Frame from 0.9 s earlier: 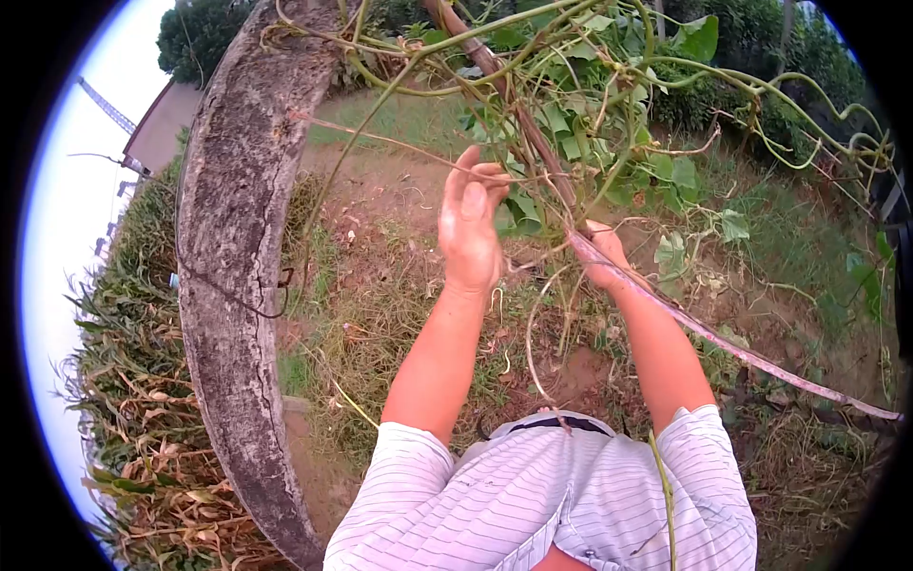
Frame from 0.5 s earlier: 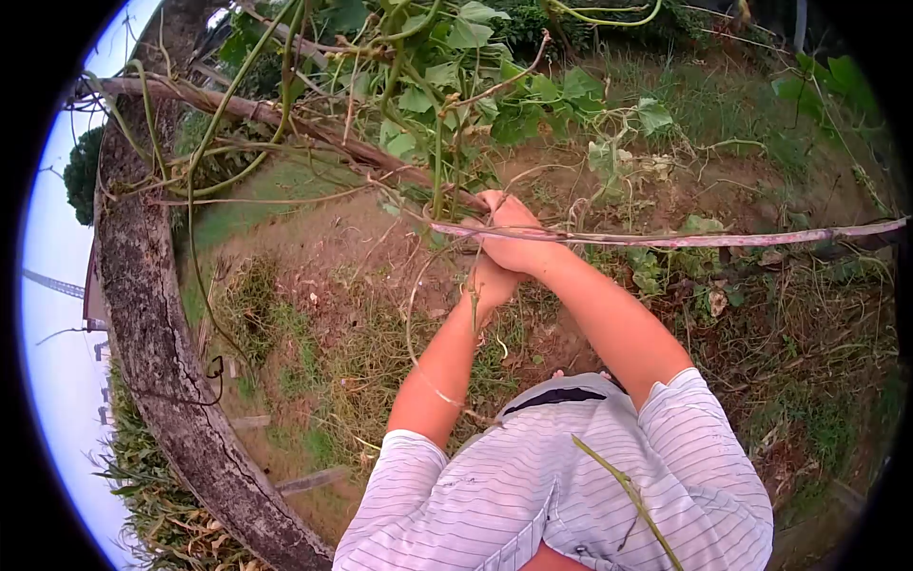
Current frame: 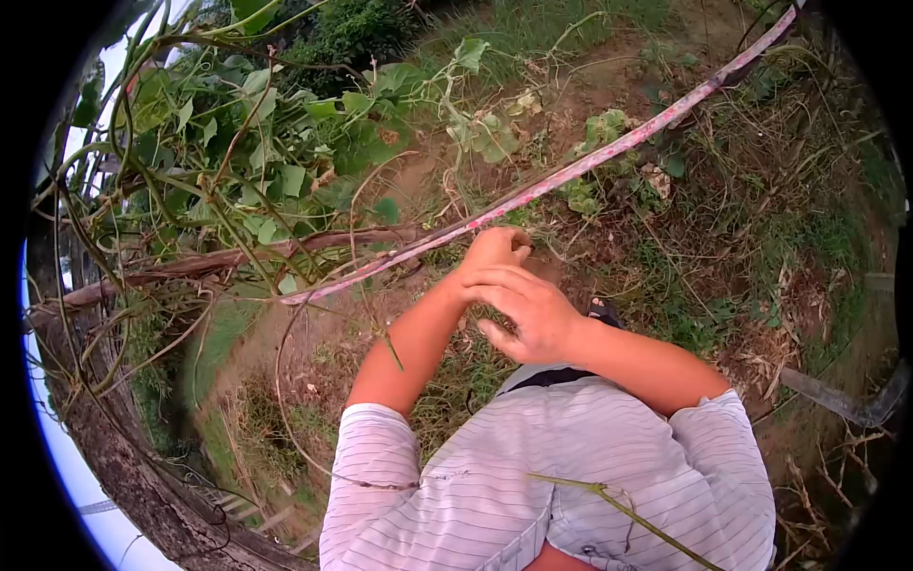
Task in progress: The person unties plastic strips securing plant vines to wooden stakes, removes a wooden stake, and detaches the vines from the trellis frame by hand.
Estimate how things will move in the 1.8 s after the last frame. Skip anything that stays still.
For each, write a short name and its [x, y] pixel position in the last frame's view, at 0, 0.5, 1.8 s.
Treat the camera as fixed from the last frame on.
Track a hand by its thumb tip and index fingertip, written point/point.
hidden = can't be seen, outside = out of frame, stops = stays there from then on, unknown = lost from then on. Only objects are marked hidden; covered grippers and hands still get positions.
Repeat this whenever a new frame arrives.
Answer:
long brown wooden stake: [302, 246] [328, 248] [472, 254]
left hand: [527, 250]/[526, 242] [571, 203]/[574, 203] [506, 239]/[492, 249]
right hand: [487, 323]/[469, 292] [605, 285]/[600, 281] [531, 234]/[519, 230]

